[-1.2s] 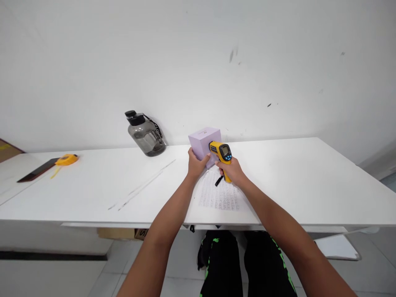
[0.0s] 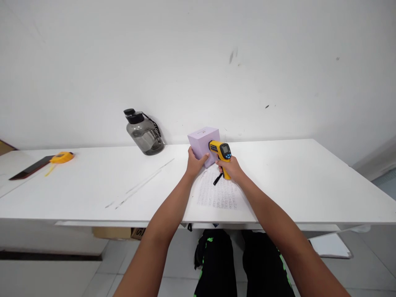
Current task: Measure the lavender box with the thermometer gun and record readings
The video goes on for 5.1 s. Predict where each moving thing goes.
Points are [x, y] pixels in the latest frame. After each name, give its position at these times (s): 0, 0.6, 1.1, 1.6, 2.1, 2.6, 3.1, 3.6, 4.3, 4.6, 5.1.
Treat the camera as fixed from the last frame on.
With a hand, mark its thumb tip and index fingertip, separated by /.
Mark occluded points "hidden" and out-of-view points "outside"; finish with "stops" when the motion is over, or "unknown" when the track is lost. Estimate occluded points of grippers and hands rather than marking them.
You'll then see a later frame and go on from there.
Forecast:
yellow thermometer gun: [222, 155] [222, 155] [219, 153] [225, 150] [225, 150] [225, 149] [231, 148] [233, 152] [233, 152] [240, 158] [240, 158]
right hand: [215, 162]/[216, 157] [215, 163]/[216, 158] [214, 160]/[217, 158] [218, 156]/[222, 154] [218, 157]/[223, 154] [218, 157]/[222, 154] [225, 155]/[236, 146] [232, 160]/[239, 153] [230, 158]/[238, 151] [226, 167]/[220, 157] [229, 174]/[222, 171]

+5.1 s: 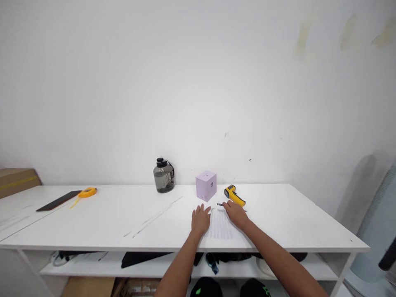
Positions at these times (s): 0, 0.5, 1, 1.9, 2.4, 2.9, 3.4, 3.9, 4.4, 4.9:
black pen: [221, 205] [238, 209] [240, 218] [244, 211] stops
left hand: [207, 215]/[209, 208] [208, 213]/[209, 208] [207, 213]/[209, 207] [217, 212]/[212, 208] [212, 208]/[211, 208] stops
right hand: [228, 209]/[223, 207] [233, 210]/[231, 199] [229, 207]/[227, 212] [234, 206]/[235, 218] [233, 210]/[237, 220] stops

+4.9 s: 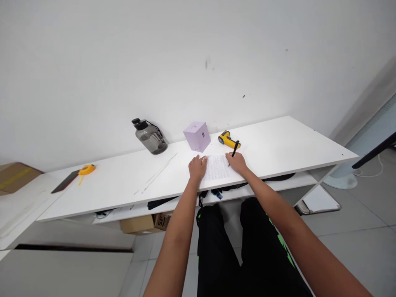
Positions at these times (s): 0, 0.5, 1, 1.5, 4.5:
yellow thermometer gun: [228, 139] [228, 139] [228, 139] [228, 139] [214, 143]
black pen: [235, 151] [234, 151] [233, 151] [239, 153] [224, 166]
left hand: [205, 158]/[205, 157] [205, 158]/[205, 156] [205, 157]/[205, 157] [205, 158]/[205, 157] [206, 145]/[195, 138]
right hand: [226, 153]/[232, 161] [228, 153]/[233, 160] [227, 154]/[233, 161] [228, 148]/[227, 158] [207, 148]/[211, 147]

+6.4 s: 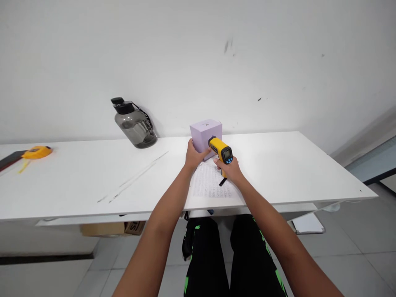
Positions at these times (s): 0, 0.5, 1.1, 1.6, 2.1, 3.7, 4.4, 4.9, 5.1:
right hand: [213, 160]/[217, 160] [211, 158]/[216, 159] [211, 159]/[216, 159] [211, 159]/[214, 158] [211, 159]/[214, 157] [214, 158]/[218, 159] [219, 158]/[224, 149] [220, 162]/[218, 151] [221, 163]/[217, 151]

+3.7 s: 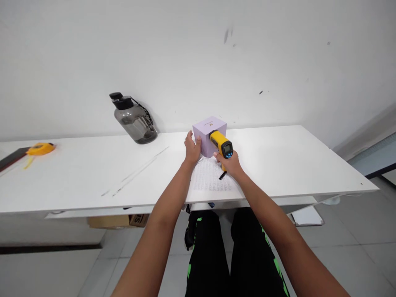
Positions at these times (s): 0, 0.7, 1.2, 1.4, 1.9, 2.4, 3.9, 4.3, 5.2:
yellow thermometer gun: [222, 146] [225, 145] [215, 150] [215, 151] [220, 151] [219, 149] [219, 150] [218, 151] [219, 147]
black pen: [224, 174] [224, 174] [224, 174] [224, 174] [224, 174] [224, 174] [241, 180] [242, 179] [241, 173]
left hand: [198, 137]/[194, 131] [202, 137]/[190, 128] [211, 139]/[211, 139] [216, 140]/[211, 135] [221, 149]/[216, 144] [220, 150]/[216, 151] [210, 143]/[206, 146] [213, 144]/[213, 144] [224, 149]/[217, 152]
right hand: [213, 152]/[218, 153] [218, 153]/[224, 143] [220, 157]/[218, 146] [220, 158]/[216, 146] [228, 153]/[236, 137] [231, 163]/[232, 167] [239, 165]/[234, 164] [232, 172]/[234, 171] [232, 165]/[232, 175]

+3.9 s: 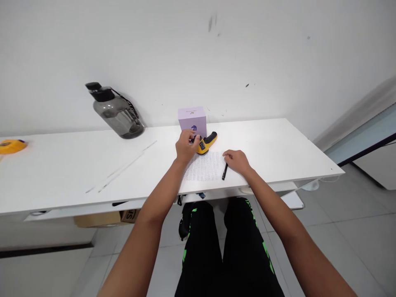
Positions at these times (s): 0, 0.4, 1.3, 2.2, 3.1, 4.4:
black pen: [225, 170] [224, 167] [218, 164] [224, 161] stops
left hand: [197, 136]/[193, 139] [199, 137]/[200, 137] [211, 141]/[204, 145] [204, 136]/[204, 141] [205, 137]/[205, 140] [201, 138]/[198, 128]
right hand: [226, 156]/[221, 156] [218, 163]/[220, 163] [218, 157]/[219, 167] [220, 158]/[220, 168] [221, 157]/[221, 168] [222, 157]/[223, 169]

